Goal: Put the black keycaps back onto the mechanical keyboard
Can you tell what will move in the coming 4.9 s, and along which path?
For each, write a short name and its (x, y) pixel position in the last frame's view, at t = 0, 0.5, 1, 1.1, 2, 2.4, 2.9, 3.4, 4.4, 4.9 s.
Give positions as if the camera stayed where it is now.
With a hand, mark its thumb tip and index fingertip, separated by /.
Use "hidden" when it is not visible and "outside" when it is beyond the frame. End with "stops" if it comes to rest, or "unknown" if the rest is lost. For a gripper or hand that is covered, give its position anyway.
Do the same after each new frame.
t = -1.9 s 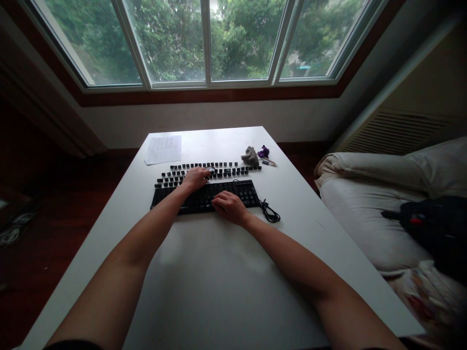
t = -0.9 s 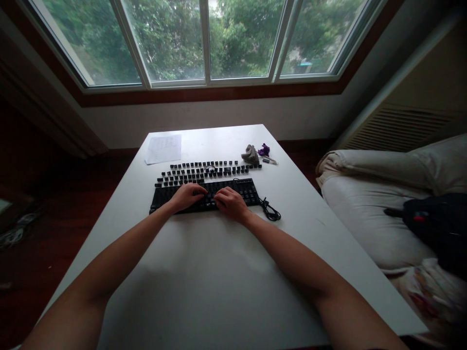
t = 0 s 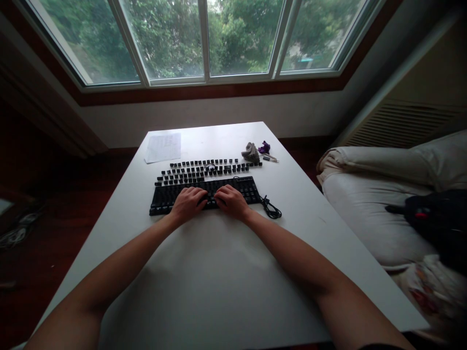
black keycap: hidden hidden hidden hidden hidden (205, 176) (201, 192) stops
left hand: (206, 201)/(208, 194) (206, 209)/(210, 193) (208, 204)/(209, 193) (205, 195)/(207, 188) (203, 181)/(204, 177) (205, 178)/(205, 175) (201, 194)/(201, 192) stops

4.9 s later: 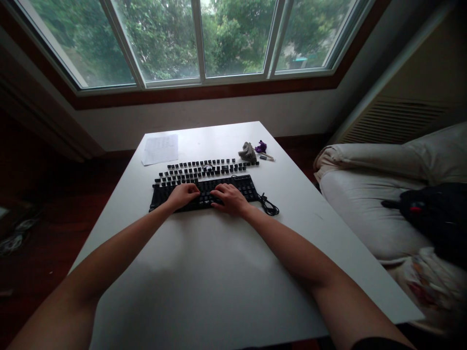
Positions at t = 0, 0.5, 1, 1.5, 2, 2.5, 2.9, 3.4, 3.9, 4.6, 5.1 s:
black keycap: hidden hidden hidden hidden hidden hidden hidden (197, 175) (195, 192) (195, 194) hidden
left hand: (199, 194)/(199, 194) (199, 194)/(198, 195) (199, 194)/(198, 195) (194, 179)/(195, 178) (198, 179)/(197, 179) (199, 179)/(201, 178) (200, 179)/(202, 178) (197, 176)/(198, 175) (193, 194)/(195, 194) (195, 195)/(196, 196) (196, 195)/(193, 192)

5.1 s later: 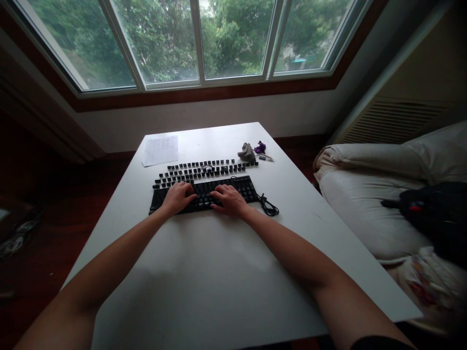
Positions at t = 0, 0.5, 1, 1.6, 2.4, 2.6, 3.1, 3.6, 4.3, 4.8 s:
black keycap: hidden hidden hidden (193, 179) (189, 195) stops
left hand: (196, 195)/(192, 193) (195, 196)/(188, 180) (190, 185)/(190, 181) (193, 181)/(194, 180) (188, 198)/(190, 197) stops

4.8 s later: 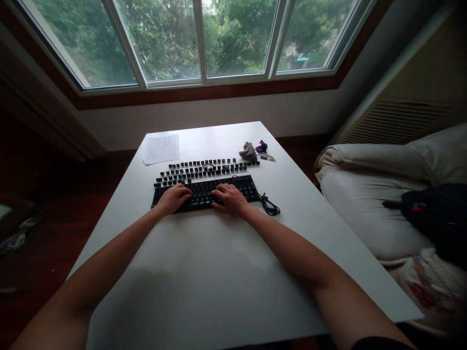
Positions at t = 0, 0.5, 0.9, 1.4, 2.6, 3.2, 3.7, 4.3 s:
black keycap: hidden hidden hidden hidden (190, 178) (186, 192) (186, 194) hidden
left hand: (190, 195)/(192, 195) (191, 196)/(192, 196) (191, 195)/(190, 196) (190, 197)/(191, 197) (190, 178)/(192, 179) (185, 195)/(187, 195) stops

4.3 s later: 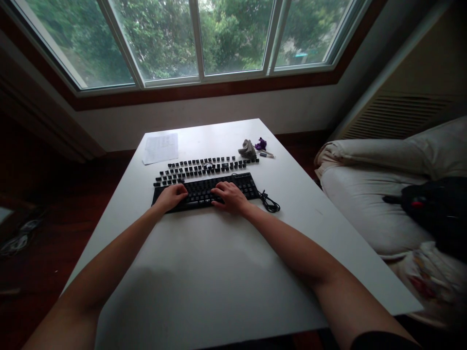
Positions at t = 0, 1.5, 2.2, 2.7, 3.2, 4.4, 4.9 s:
black keycap: hidden (184, 179) (185, 187) (182, 188) (180, 191) (180, 194) hidden
left hand: (188, 195)/(187, 195) (185, 181)/(188, 178) (186, 190)/(188, 186) (183, 191)/(185, 188) (180, 192)/(183, 190) (179, 195)/(182, 194) (178, 193)/(175, 185)

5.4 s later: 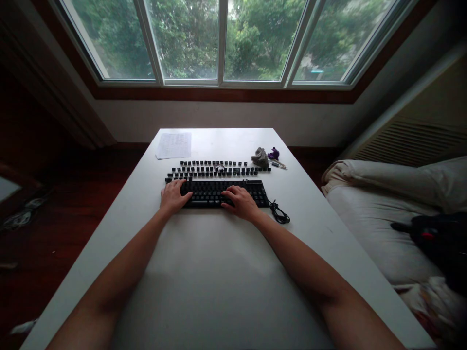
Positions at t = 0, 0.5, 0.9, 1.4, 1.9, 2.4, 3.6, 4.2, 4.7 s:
black keycap: hidden hidden hidden hidden hidden (188, 177) (189, 192) stops
left hand: (190, 192)/(186, 181) (181, 189)/(183, 187) (182, 183)/(185, 182) (189, 179)/(193, 179) (191, 179)/(193, 177) (187, 178)/(191, 176) (188, 193)/(190, 194) stops
right hand: (223, 204)/(221, 194) (217, 199)/(217, 195) (200, 217)/(200, 214) (213, 208)/(211, 204) stops

